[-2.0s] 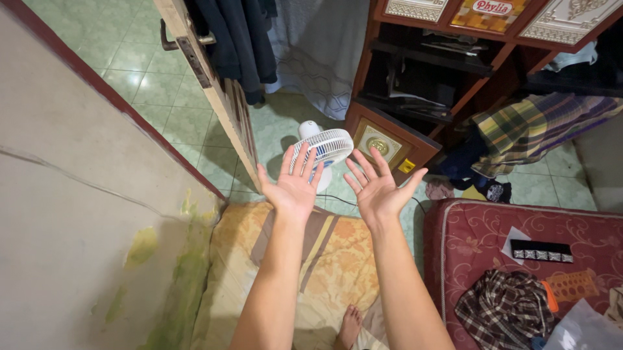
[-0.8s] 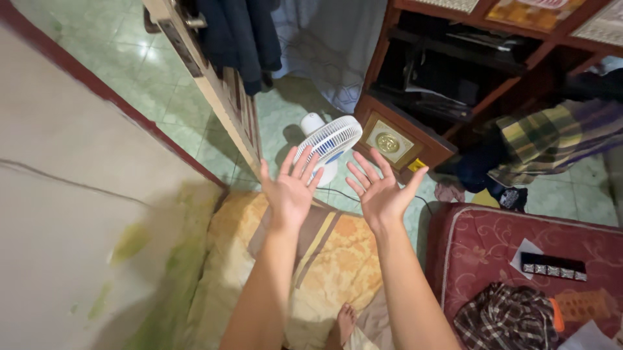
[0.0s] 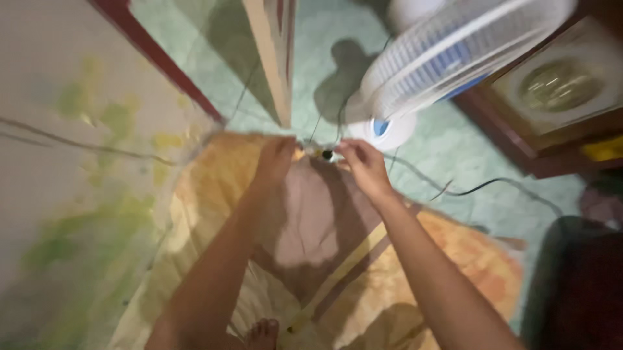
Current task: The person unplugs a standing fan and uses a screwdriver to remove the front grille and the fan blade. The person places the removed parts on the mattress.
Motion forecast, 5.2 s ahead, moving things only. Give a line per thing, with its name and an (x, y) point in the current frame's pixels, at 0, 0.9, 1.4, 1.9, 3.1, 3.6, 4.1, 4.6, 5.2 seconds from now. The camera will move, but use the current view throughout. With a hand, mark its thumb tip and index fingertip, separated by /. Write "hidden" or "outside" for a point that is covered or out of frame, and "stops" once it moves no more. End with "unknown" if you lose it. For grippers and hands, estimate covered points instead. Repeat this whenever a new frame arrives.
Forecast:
grey fan plug with cord: hidden (300, 166) hidden hidden (385, 161) (382, 162) (398, 178) (425, 170) (438, 178)
left hand: (294, 145)/(297, 141) (288, 165)/(282, 152) (287, 158)/(285, 154) (290, 160)/(289, 153) (374, 174)/(375, 160) (377, 169)/(378, 150) (386, 150)/(388, 127) (398, 132)/(381, 113) (396, 164)/(385, 151)
right hand: (341, 141)/(336, 137) (301, 163)/(306, 155) (299, 157)/(302, 157) (297, 152)/(298, 152) (391, 173)/(387, 148) (382, 170)/(383, 160) (402, 182)/(412, 187) (434, 181)/(433, 184) (433, 190)/(433, 192)

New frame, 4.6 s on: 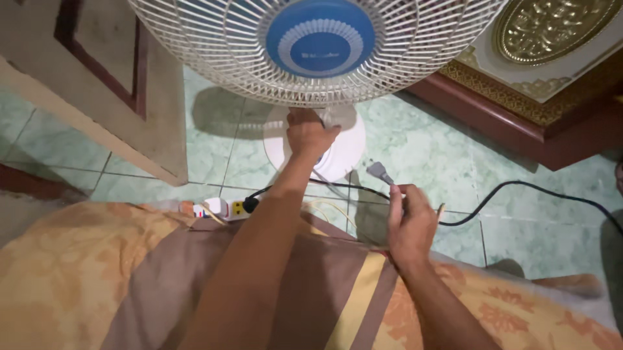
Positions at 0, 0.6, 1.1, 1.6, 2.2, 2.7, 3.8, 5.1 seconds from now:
grey fan plug with cord: (378, 171) (403, 180) (445, 204) (485, 250) outside hidden hidden hidden
left hand: (337, 128)/(310, 108) (347, 175)/(328, 159) (341, 213)/(327, 182) (414, 280)/(408, 242) outside unknown
right hand: (395, 186)/(396, 192) (400, 202)/(402, 205) (425, 211)/(421, 212) (446, 286)/(425, 256) unknown

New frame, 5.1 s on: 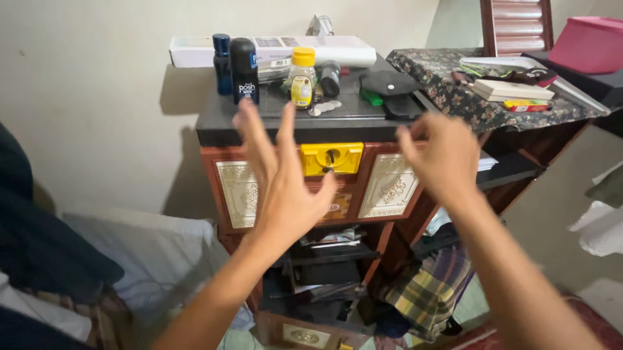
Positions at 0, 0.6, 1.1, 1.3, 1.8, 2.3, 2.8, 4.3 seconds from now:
black tool pouch: (387, 84) (413, 43) (497, 56) (520, 92) (494, 202) outside outside outside
green lighter: (371, 97) (392, 71) (390, 96) (373, 88) (375, 90) hidden hidden hidden
left hand: (329, 181)/(290, 114) (407, 118)/(399, 83) (420, 135)/(414, 121) (398, 117)/(389, 110) (418, 180)/(418, 154) outside/(474, 336) outside outside
right hand: (403, 134)/(412, 144) (441, 33)/(439, 37) (535, 25)/(533, 18) (546, 58)/(547, 49) (491, 152)/(493, 138) outside/(506, 333) outside outside

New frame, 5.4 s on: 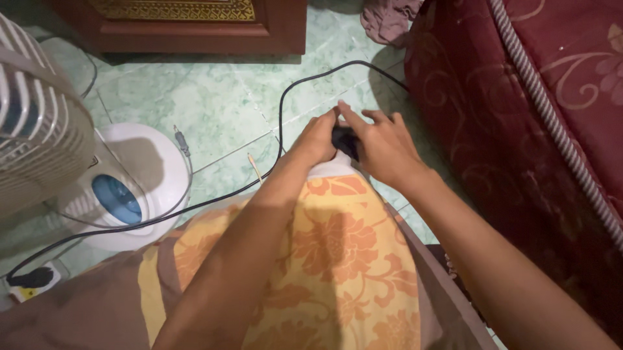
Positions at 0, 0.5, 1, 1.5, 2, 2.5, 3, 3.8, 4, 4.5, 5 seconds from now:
black tool pouch: (345, 140) (346, 132) (357, 138) (358, 134) (357, 141) (363, 138) (372, 132) (379, 181) stops
black-handled screwdriver: hidden hidden hidden hidden hidden (385, 135) (416, 110) (283, 94) (97, 157) outside outside
left hand: (334, 141)/(342, 108) (335, 135)/(345, 96) (338, 138)/(351, 117) (343, 138)/(350, 124) (342, 140)/(340, 136) (334, 138)/(339, 133) (337, 138)/(342, 130) (239, 138)/(252, 123) (23, 215)/(65, 187) unknown
right hand: (358, 146)/(340, 98) (356, 133)/(346, 98) (361, 140)/(359, 85) (365, 140)/(362, 98) (366, 142)/(354, 103) (376, 142)/(375, 117) (430, 104)/(442, 85) (335, 31)/(334, 20) (135, 77)/(174, 107) outside outside

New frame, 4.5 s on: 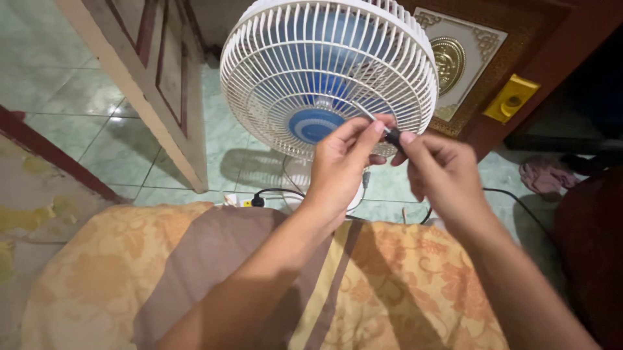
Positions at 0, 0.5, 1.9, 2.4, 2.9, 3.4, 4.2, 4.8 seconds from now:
black-handled screwdriver: (387, 132) (402, 147) (489, 168) (487, 168) (492, 178) (485, 178) (451, 166) (408, 57)
left hand: (376, 128)/(388, 125) (352, 113)/(368, 104) (439, 187)/(450, 171) (428, 177)/(429, 164) (462, 194)/(466, 181) (459, 192)/(465, 180) (428, 172)/(440, 104) outside
right hand: (405, 136)/(395, 164) (427, 154)/(415, 179) (536, 171)/(536, 160) (532, 169)/(534, 162) (534, 170)/(523, 169) (527, 167)/(519, 170) (480, 161)/(466, 158) (406, 71)/(407, 32)

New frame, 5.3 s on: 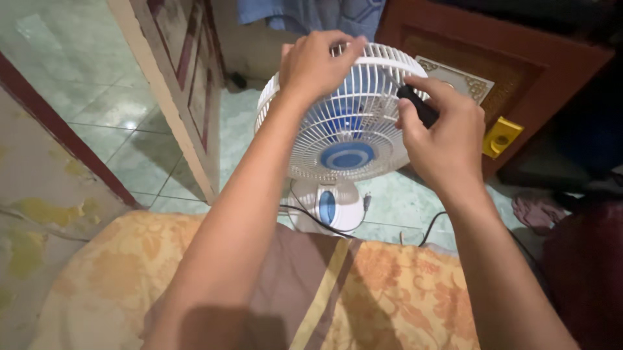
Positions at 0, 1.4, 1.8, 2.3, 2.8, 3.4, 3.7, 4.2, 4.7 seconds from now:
black-handled screwdriver: (409, 96) (370, 105) (367, 104) (372, 89) (384, 95) (385, 59) (392, 59) (466, 128) (458, 121)
left hand: (363, 44)/(350, 46) (357, 63)/(353, 42) (358, 72)/(355, 39) (357, 74)/(352, 41) (356, 80)/(349, 41) (358, 87)/(353, 40) (350, 91)/(366, 40) (360, 83)/(372, 56) (427, 79)/(415, 53)
right hand: (402, 103)/(403, 82) (374, 115)/(379, 76) (369, 112)/(377, 75) (373, 100)/(373, 73) (372, 108)/(373, 68) (394, 67)/(387, 57) (401, 63)/(390, 57) (453, 123)/(457, 98) (453, 122)/(454, 102)

